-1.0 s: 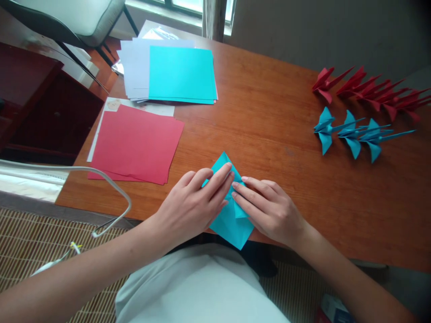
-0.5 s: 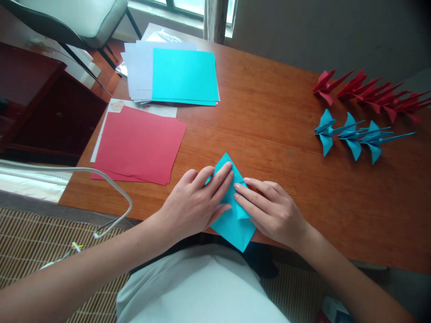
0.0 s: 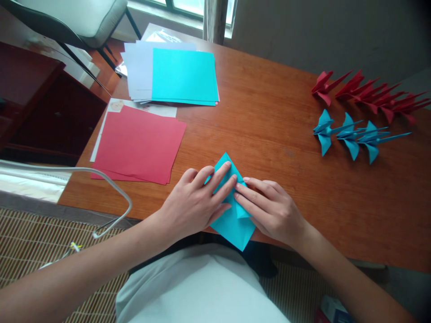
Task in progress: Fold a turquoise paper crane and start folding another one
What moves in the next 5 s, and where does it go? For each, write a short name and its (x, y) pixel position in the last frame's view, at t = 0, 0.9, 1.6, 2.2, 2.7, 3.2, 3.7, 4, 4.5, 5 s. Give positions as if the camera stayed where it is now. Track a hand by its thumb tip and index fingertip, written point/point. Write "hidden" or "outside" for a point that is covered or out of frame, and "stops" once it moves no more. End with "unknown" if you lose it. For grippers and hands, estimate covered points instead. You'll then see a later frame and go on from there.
right hand: (246, 208)/(235, 198) (231, 157)/(230, 156) (234, 153)/(238, 156) (240, 177)/(248, 171) (233, 161)/(242, 162) (223, 145)/(233, 147) (241, 176)/(251, 168) (238, 171)/(250, 166) (223, 147)/(239, 148) (236, 167)/(249, 160)

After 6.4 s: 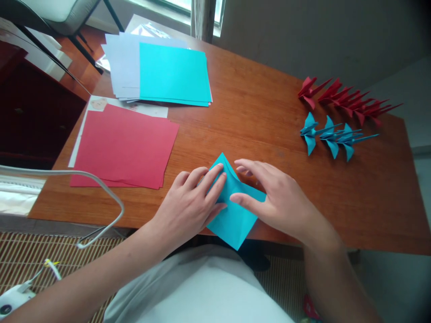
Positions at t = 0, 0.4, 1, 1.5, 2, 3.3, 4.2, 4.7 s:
left hand: (224, 201)/(225, 177) (227, 198)/(231, 178) (203, 181)/(201, 161) (216, 187)/(208, 164) (212, 200)/(228, 174) (217, 214)/(232, 190) unknown
right hand: (233, 188)/(235, 165) (256, 179)/(253, 166) (235, 193)/(236, 173) (227, 196)/(231, 172) (231, 185)/(232, 164) (233, 180)/(229, 159) (233, 177)/(233, 156) (234, 174)/(233, 153)

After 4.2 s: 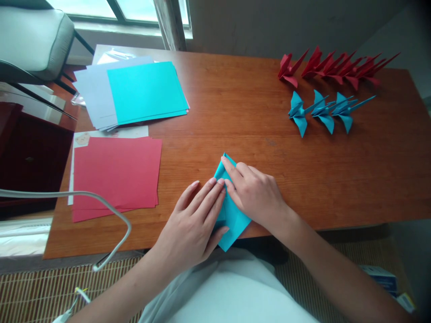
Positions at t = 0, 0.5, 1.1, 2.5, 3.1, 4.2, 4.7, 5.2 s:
right hand: (227, 180)/(223, 158) (227, 176)/(222, 155) (228, 176)/(222, 154) (225, 179)/(223, 159) (224, 176)/(223, 156) (230, 174)/(225, 154) (219, 173)/(220, 145) (213, 178)/(206, 146)

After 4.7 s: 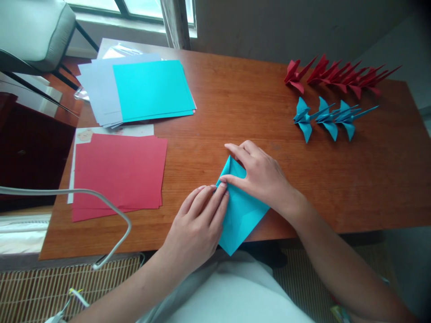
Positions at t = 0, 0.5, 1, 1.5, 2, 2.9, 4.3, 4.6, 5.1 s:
creased turquoise origami square: (234, 203) (234, 203) (234, 203) (234, 202) (234, 202) (235, 202) (234, 203) (234, 203) (225, 214)
left hand: (222, 219)/(230, 195) (221, 218)/(228, 195) (221, 219)/(229, 194) (221, 219)/(229, 195) (222, 219)/(229, 196) (220, 217)/(228, 194) (221, 217)/(230, 197) (222, 219)/(231, 196) (203, 200)/(212, 185)
right hand: (224, 175)/(226, 147) (218, 179)/(212, 148) (225, 163)/(217, 139) (232, 147)/(221, 132) (220, 171)/(218, 140) (230, 153)/(219, 125) (220, 174)/(214, 140) (231, 150)/(222, 127) (238, 170)/(231, 152)

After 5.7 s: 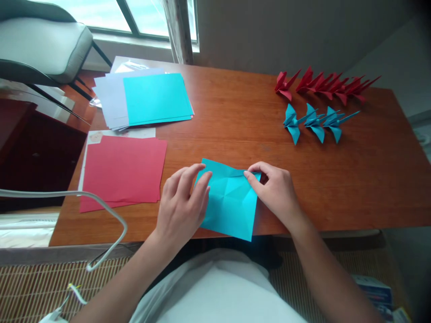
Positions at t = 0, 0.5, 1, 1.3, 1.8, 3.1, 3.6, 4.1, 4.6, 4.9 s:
creased turquoise origami square: (228, 198) (224, 200) (217, 202) stops
left hand: (207, 187)/(212, 171) (210, 192)/(211, 174) (209, 192)/(209, 172) (208, 192)/(207, 170) (208, 192)/(206, 172) (206, 191)/(206, 171) (206, 191)/(207, 172) (206, 191)/(207, 171) (206, 191)/(207, 173) (215, 209)/(218, 188)
right hand: (245, 173)/(247, 176) (245, 186)/(242, 184) (242, 201)/(223, 188) (238, 207)/(220, 196) (235, 211)/(221, 202) (231, 215)/(221, 207) (239, 202)/(224, 192) (231, 207)/(219, 200) stops

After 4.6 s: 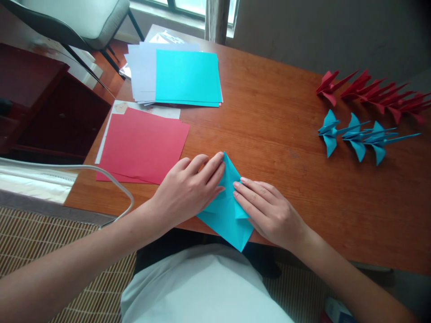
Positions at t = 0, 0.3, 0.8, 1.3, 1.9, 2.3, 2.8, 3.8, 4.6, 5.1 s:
left hand: (220, 185)/(224, 167) (226, 206)/(233, 185) stops
right hand: (245, 210)/(232, 197) (247, 209)/(233, 197) (246, 220)/(238, 193) (227, 156)/(232, 158) (225, 147)/(231, 150) (236, 171)/(242, 167) (238, 172)/(243, 168) (222, 143)/(230, 145) (238, 176)/(247, 168) (225, 151)/(234, 147)

